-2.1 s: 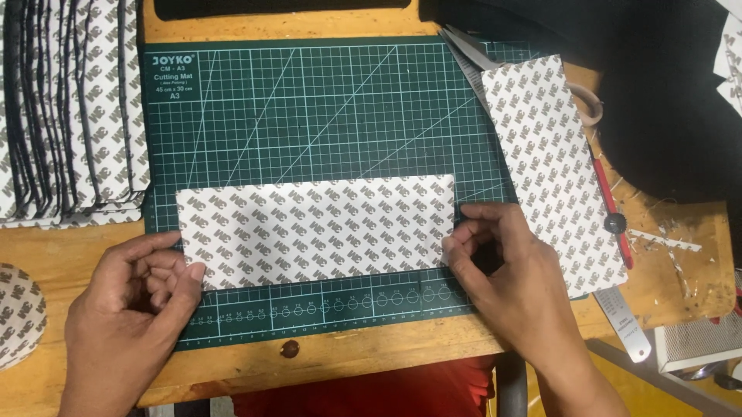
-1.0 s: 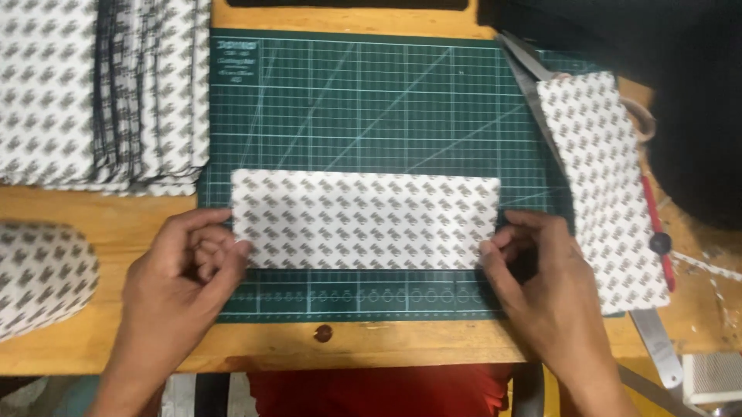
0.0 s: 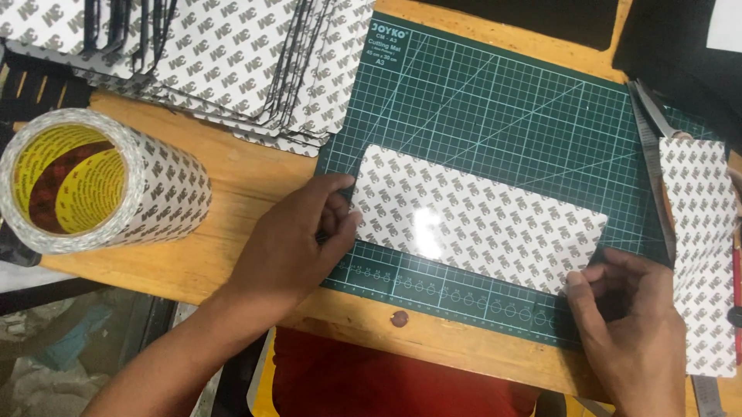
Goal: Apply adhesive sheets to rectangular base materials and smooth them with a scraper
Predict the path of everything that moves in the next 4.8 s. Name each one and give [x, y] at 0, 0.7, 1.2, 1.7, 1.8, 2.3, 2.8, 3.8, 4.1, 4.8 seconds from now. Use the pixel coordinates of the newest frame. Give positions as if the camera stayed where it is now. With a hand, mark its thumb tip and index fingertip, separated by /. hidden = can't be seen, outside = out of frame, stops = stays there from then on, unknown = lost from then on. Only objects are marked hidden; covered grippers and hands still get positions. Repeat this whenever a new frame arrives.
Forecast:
left hand: [355, 221]/[355, 185] [355, 221]/[353, 181] [357, 221]/[349, 178] [356, 223]/[348, 174] [355, 223]/[347, 173] [356, 221]/[347, 173] [357, 220]/[350, 175] [338, 205]/[362, 177] [334, 202]/[362, 179] [340, 203]/[362, 179]
right hand: [574, 280]/[613, 258] [574, 280]/[614, 255] [570, 284]/[593, 246] [570, 284]/[579, 241] [572, 284]/[577, 241] [566, 278]/[580, 237] [560, 285]/[548, 229] [554, 289]/[536, 232] [547, 285]/[538, 230] [409, 316]/[413, 261]

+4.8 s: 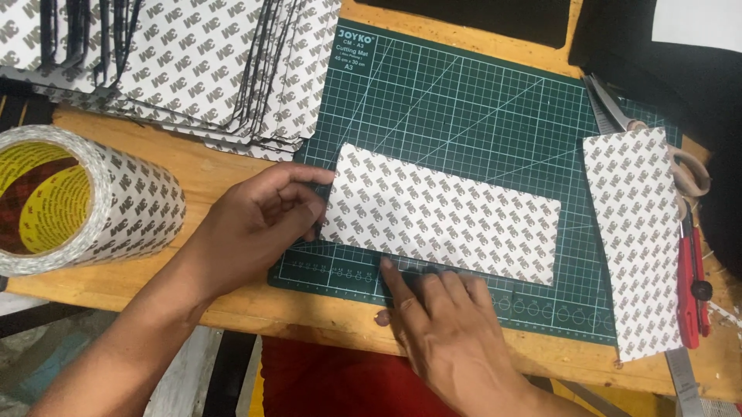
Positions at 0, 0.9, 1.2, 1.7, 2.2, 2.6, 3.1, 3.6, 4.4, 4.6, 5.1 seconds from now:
left hand: [314, 208]/[335, 183] [317, 208]/[336, 183] [317, 209]/[336, 184] [316, 209]/[336, 184] [319, 214]/[333, 189] [328, 218]/[336, 188] [332, 226]/[335, 186] [335, 227]/[334, 188] stops
right hand: [391, 316]/[391, 261] [372, 297]/[374, 252] [358, 290]/[363, 250] [347, 286]/[350, 251] [387, 301]/[380, 264] [530, 278]/[561, 230] [535, 274]/[559, 228] [535, 272]/[549, 231] [517, 264]/[548, 233] [513, 263]/[547, 233] [508, 264]/[548, 231]

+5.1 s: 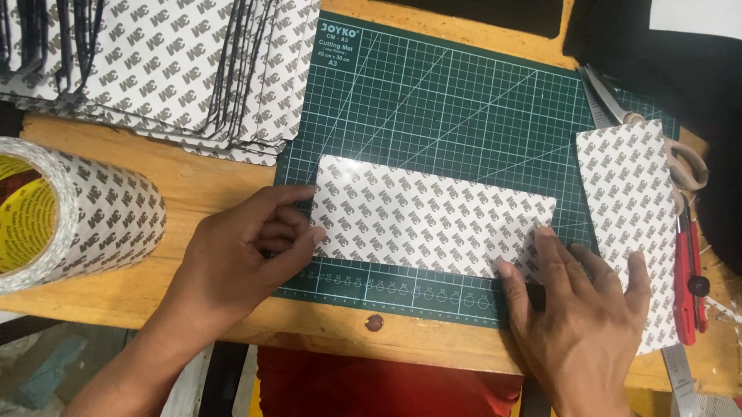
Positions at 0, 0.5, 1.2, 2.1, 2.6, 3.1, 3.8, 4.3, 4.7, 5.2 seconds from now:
left hand: [318, 237]/[318, 193] [317, 238]/[316, 193] [316, 237]/[317, 193] [318, 237]/[319, 193] [316, 235]/[318, 192] [315, 236]/[318, 194] [313, 236]/[312, 194] [314, 233]/[309, 192] [312, 235]/[305, 189] [311, 230]/[303, 189]
right hand: [500, 264]/[541, 230] [493, 272]/[541, 232] [478, 275]/[532, 237] [515, 254]/[516, 230] [511, 262]/[511, 216] [455, 261]/[492, 209] [456, 263]/[462, 212] [455, 261]/[462, 212] [441, 261]/[466, 213] [453, 261]/[434, 217]

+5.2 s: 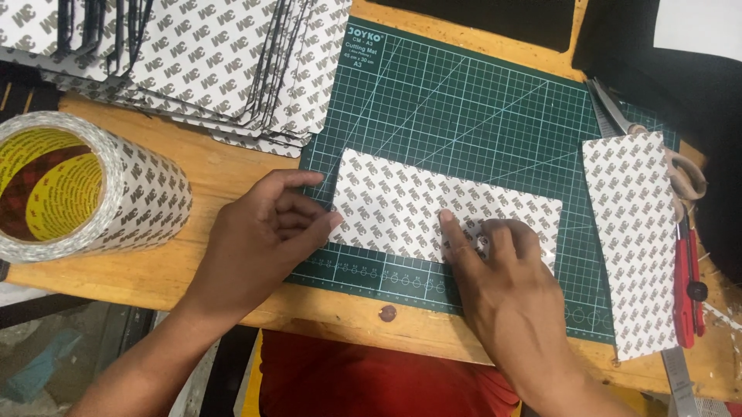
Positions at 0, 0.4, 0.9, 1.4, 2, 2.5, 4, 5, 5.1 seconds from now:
left hand: [335, 220]/[326, 182] [334, 220]/[325, 182] [334, 219]/[325, 183] [334, 219]/[326, 183] [332, 218]/[324, 181] [330, 219]/[323, 178] [426, 266]/[413, 182] [419, 255]/[409, 179] [420, 256]/[410, 179]
right hand: [463, 259]/[448, 215] [462, 256]/[440, 212] [462, 260]/[432, 215] [451, 264]/[415, 223] [450, 279]/[411, 235] [440, 284]/[408, 235] [480, 304]/[489, 237] [676, 256]/[702, 230] [662, 255]/[695, 237]

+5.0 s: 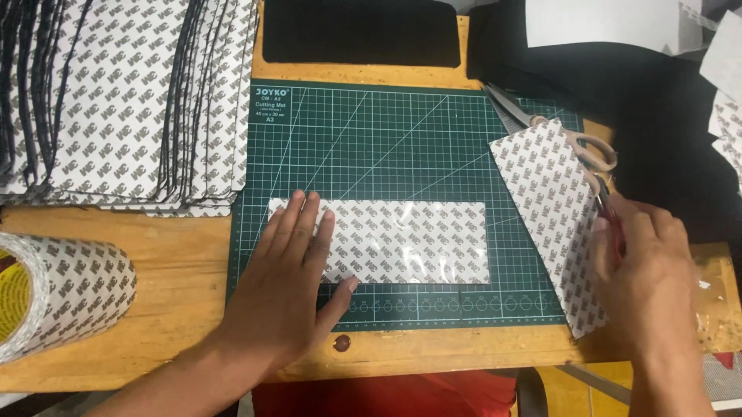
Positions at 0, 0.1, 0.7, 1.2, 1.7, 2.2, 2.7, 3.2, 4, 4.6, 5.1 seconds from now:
curled 3M-printed backing paper: [559, 220] [557, 219] [571, 186] hidden hidden hidden hidden hidden hidden hidden hidden
orange plastic scraper: hidden hidden [547, 188] [547, 188] [547, 188] [547, 188] [521, 205] [517, 226] [263, 327] [318, 301] [343, 292]
left hand: [355, 280]/[332, 212] [356, 280]/[332, 212] [384, 287]/[367, 216] [380, 285]/[370, 218] [384, 281]/[375, 216] [337, 273]/[328, 227] [336, 308]/[318, 268] [335, 313]/[325, 272] [310, 293]/[318, 257] [292, 245]/[315, 225] [288, 243]/[311, 231]
right hand: [594, 228]/[611, 199] [582, 229]/[611, 206] [562, 236]/[597, 205] unknown

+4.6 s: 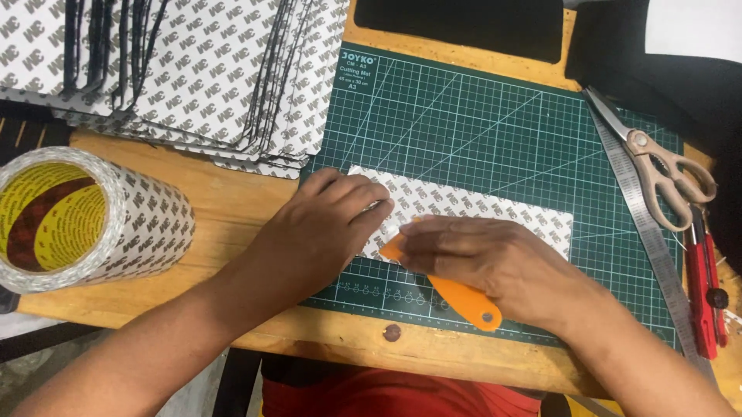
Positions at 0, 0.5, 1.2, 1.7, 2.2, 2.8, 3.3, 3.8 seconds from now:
orange plastic scraper: [446, 285] [501, 279] [685, 287] outside [442, 253] [401, 221] [404, 232] [459, 288]
left hand: [358, 222]/[388, 205] [356, 219]/[384, 211] [357, 225]/[383, 208] [372, 231]/[386, 215] [391, 275]/[375, 257] [386, 268]/[379, 241] [383, 261]/[364, 264] [402, 258]/[395, 238]
right hand: [427, 283]/[399, 263] [478, 311]/[446, 287] [588, 335]/[551, 310] [645, 326]/[616, 287] [433, 270]/[409, 230] [423, 247]/[372, 201] [414, 243]/[370, 206] [437, 284]/[418, 243]

